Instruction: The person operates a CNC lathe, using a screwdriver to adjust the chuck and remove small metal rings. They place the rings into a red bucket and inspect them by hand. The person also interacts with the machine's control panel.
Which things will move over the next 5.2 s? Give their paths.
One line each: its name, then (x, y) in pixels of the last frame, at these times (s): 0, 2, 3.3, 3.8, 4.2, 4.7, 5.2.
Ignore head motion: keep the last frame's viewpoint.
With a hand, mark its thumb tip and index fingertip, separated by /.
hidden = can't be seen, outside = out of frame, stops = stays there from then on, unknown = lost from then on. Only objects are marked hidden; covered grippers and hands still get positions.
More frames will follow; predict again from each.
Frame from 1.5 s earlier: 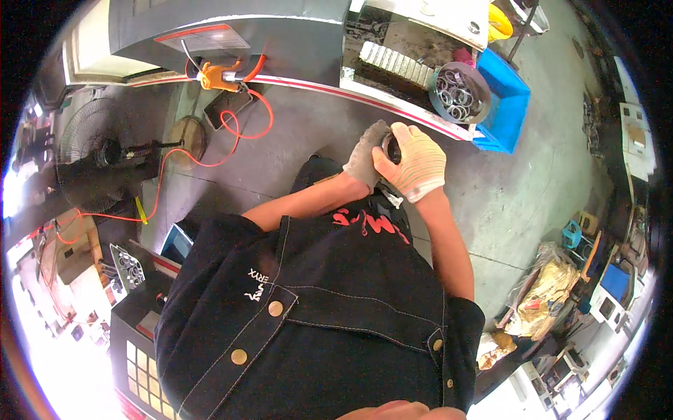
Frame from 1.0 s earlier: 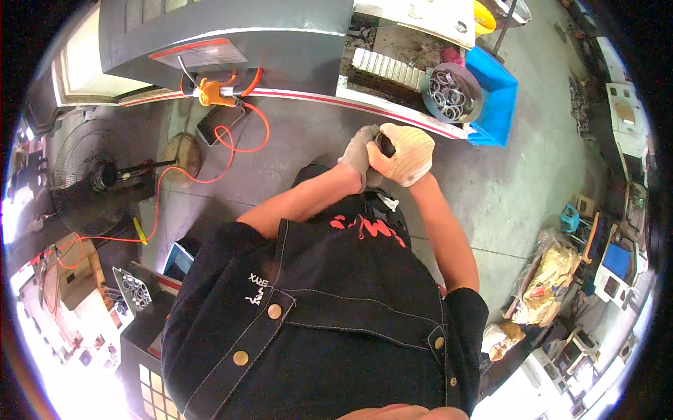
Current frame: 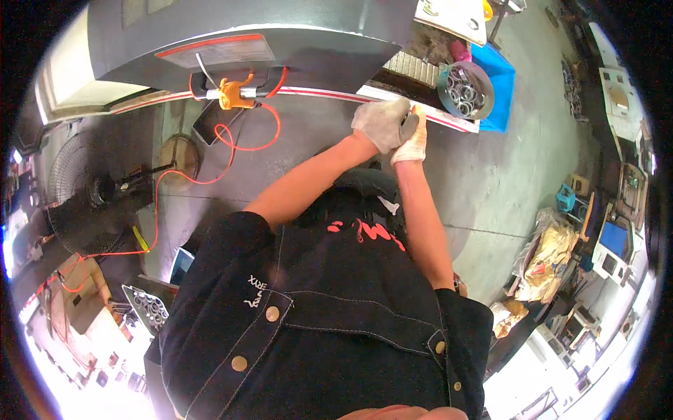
small metal ring: (408, 124) (438, 110) (350, 295) (371, 308) (383, 298) stops
left hand: (417, 116)/(401, 114) (440, 124)/(438, 102) (356, 302)/(357, 301) (377, 316)/(376, 315) (389, 308)/(386, 306) stops
right hand: (418, 107)/(403, 105) (458, 106)/(444, 95) (341, 383)/(342, 374) (350, 411)/(352, 407) outside outside outside

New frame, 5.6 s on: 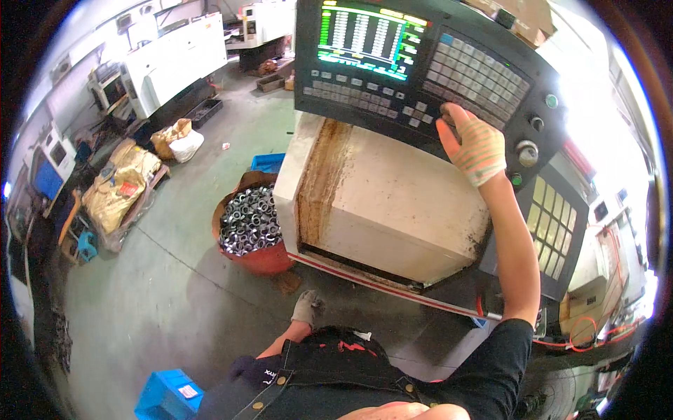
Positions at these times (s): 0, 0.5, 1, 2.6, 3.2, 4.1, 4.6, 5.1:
right hand: (441, 125)/(448, 110) (419, 160)/(420, 144) (442, 135)/(453, 122) (471, 145)/(482, 129) (479, 134)/(490, 118) (474, 113)/(485, 97) (470, 113)/(481, 103) (476, 115)/(487, 103)

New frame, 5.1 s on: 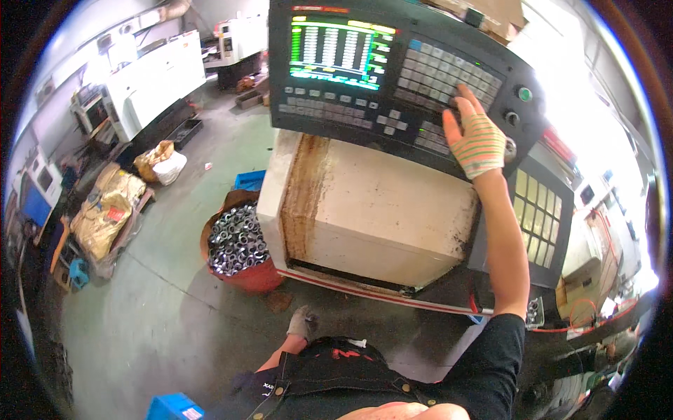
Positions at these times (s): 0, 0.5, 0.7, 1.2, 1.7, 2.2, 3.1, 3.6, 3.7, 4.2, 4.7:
small metal ring: (311, 320) (312, 320) (314, 320) (315, 318) (312, 315) (312, 321) (360, 332) (412, 330) (400, 346) outside outside
left hand: (306, 307)/(309, 307) (305, 311)/(309, 305) (305, 309)/(311, 304) (308, 306)/(312, 303) (303, 303)/(309, 301) (306, 308)/(309, 307) (359, 325)/(364, 327) (406, 331)/(409, 321) (397, 348)/(396, 338) outside outside
right hand: (450, 116)/(460, 102) (447, 106)/(455, 92) (452, 110)/(460, 96) (454, 120)/(461, 103) (486, 112)/(493, 105) (485, 104)/(492, 91) (465, 270)/(465, 260) (417, 340)/(404, 321) (403, 357)/(391, 340) outside outside

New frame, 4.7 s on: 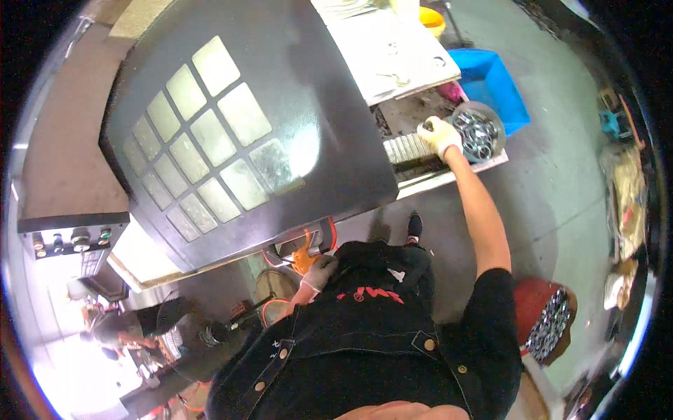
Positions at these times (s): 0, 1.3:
orange air blow gun: (303, 258) (276, 274)
left hand: (336, 263)/(334, 262) (296, 273)/(293, 264)
right hand: (419, 129)/(428, 126) (347, 183)/(331, 188)

